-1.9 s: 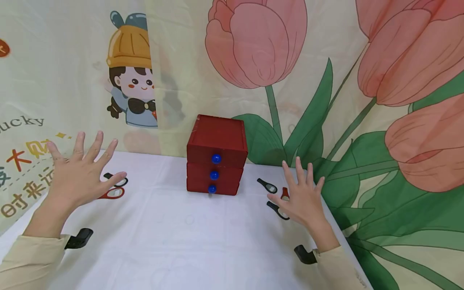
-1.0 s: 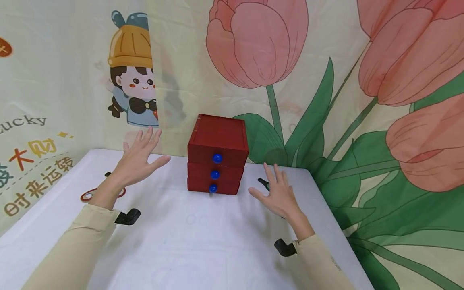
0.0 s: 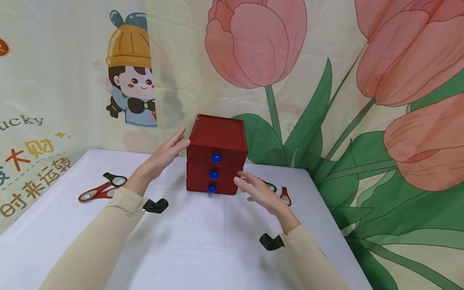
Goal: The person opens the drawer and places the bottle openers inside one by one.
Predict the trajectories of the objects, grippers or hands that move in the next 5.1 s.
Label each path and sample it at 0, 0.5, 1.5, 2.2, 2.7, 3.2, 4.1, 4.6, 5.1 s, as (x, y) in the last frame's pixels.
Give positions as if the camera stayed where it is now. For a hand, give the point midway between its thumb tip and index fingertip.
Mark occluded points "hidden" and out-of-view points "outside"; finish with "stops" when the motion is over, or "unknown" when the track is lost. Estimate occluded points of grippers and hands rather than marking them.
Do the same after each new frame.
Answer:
right hand: (234, 177) (224, 167) (214, 161) (210, 159) (210, 159) (212, 159) (211, 163) (211, 164) (210, 168)

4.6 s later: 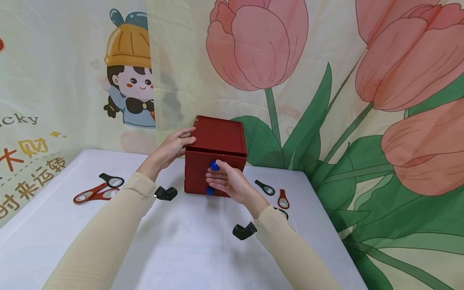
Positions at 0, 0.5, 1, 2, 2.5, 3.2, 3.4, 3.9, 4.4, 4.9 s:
red top drawer with blue knob: (215, 163) (215, 166) (215, 169) (215, 171) (215, 172) (214, 175) (214, 176) stops
right hand: (211, 166) (210, 170) (210, 173) (210, 176) (209, 177) (209, 182) (209, 184) (209, 186) (208, 189) (208, 190)

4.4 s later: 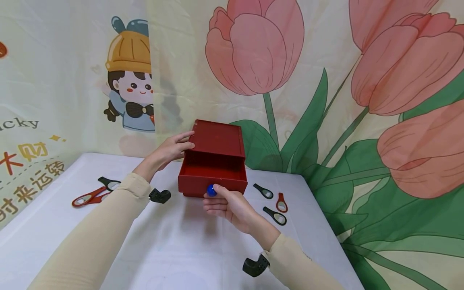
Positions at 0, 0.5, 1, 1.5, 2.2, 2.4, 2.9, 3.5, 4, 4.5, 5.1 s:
right hand: (207, 191) (206, 193) (209, 194) (226, 200) (268, 201) (271, 206) (274, 212) (272, 216) (272, 217) (271, 219) (271, 211)

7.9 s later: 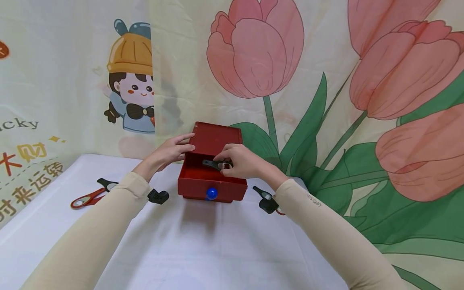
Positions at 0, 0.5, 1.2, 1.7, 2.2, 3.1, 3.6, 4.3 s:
black bottle opener: (217, 165) (207, 168) (199, 174) (202, 177) stops
right hand: (216, 166) (207, 169) (197, 176) (196, 177) (215, 166) (264, 162) (276, 172) (267, 184)

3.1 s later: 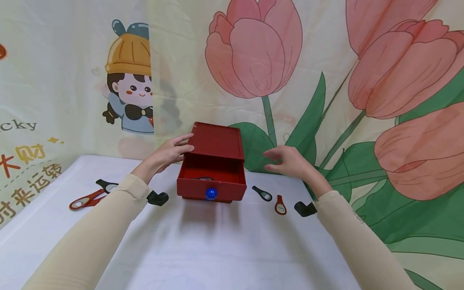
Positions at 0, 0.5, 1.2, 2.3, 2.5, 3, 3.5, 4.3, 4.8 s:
dark green bottle opener: (262, 193) (262, 193) (262, 193) (260, 191) (261, 192) (261, 194) (262, 190) (268, 179) (267, 173)
right hand: (263, 162) (276, 172) (267, 184) (258, 194) (259, 195) (261, 198) (261, 193) (267, 182) (267, 175)

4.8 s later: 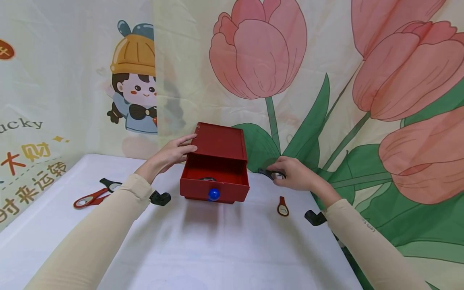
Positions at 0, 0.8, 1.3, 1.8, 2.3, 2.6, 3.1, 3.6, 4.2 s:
dark green bottle opener: (271, 174) (257, 166) (243, 166) (235, 168) (229, 170) (228, 172) (226, 175) (223, 178) (224, 182)
right hand: (270, 176) (256, 168) (242, 168) (234, 170) (228, 172) (227, 174) (225, 178) (223, 180) (221, 181)

